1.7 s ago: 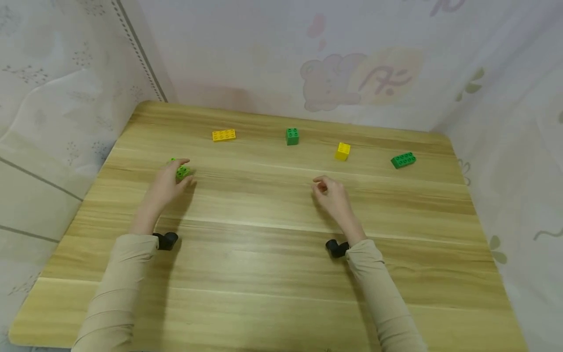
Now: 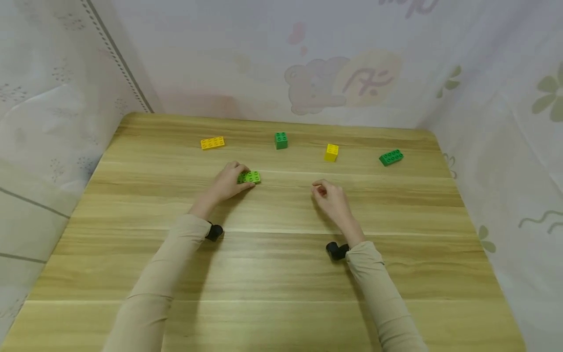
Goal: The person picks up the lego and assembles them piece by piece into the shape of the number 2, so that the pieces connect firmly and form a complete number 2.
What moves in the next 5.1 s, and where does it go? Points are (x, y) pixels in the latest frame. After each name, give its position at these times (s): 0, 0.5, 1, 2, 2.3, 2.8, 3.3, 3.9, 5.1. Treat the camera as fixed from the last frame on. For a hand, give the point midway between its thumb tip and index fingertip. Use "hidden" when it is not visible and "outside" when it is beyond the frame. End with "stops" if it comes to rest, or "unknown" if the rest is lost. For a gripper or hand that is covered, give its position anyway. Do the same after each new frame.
lime green flat lego brick: (250, 177) (283, 189) (295, 193) stops
yellow square lego brick: (332, 153) (332, 153) (332, 153) (330, 154) (329, 145) (320, 138) (314, 144) (317, 150) (300, 168)
left hand: (244, 179) (278, 189) (290, 194) (279, 193) stops
right hand: (306, 187) (331, 161) (328, 153) (322, 154) (323, 145) (313, 138) (306, 143) (307, 149) (289, 167)

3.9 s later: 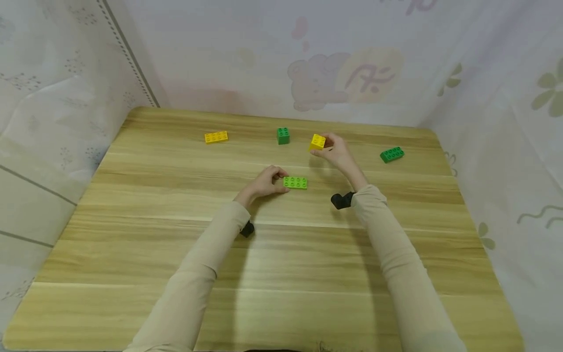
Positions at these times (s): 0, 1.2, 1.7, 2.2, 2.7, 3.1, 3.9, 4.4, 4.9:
yellow square lego brick: (318, 143) (300, 161) (296, 167) (293, 173) (292, 175) stops
right hand: (308, 143) (291, 161) (286, 168) (283, 174) (282, 177) (282, 178) stops

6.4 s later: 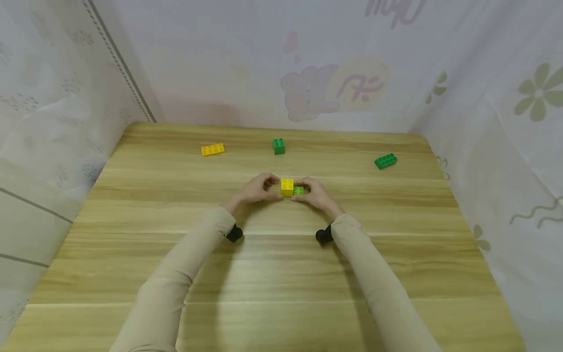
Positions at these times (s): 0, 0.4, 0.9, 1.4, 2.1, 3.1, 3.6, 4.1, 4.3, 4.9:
yellow long flat lego brick: (213, 150) (213, 150) (213, 150) (214, 149) (217, 149) (243, 135) (264, 138) (277, 141) (279, 146) (287, 171)
left hand: (271, 187) (233, 161) (211, 146) (206, 149) (210, 149) (236, 135) (258, 138) (271, 142) (273, 146) (281, 171)

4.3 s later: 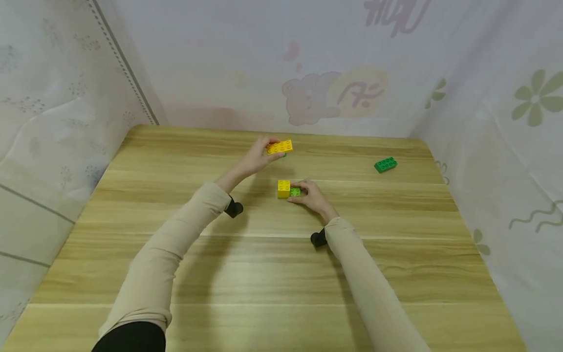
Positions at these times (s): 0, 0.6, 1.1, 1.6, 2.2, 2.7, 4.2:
yellow long flat lego brick: (280, 148) (288, 173) (289, 180) (290, 182) stops
left hand: (274, 148) (282, 173) (284, 180) (285, 183) stops

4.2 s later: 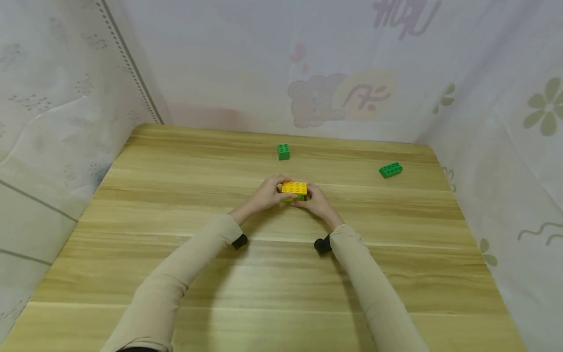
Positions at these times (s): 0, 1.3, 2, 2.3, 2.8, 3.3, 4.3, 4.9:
green square lego brick: (283, 152) (283, 152) (283, 152) (283, 152) (283, 152) (285, 155) (312, 154) (324, 161)
right hand: (286, 197) (298, 185) (288, 167) (283, 158) (279, 155) (280, 155) (307, 152) (318, 158)

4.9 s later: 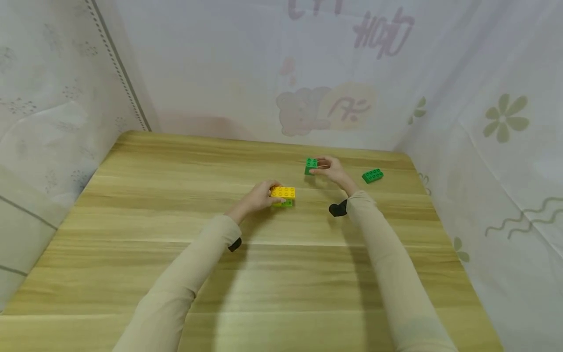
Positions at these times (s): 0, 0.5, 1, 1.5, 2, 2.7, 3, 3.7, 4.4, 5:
green square lego brick: (311, 166) (317, 167) (317, 170) (310, 173) (297, 178) (292, 185) stops
right hand: (305, 164) (311, 166) (312, 168) (305, 172) (290, 177) (286, 185) stops

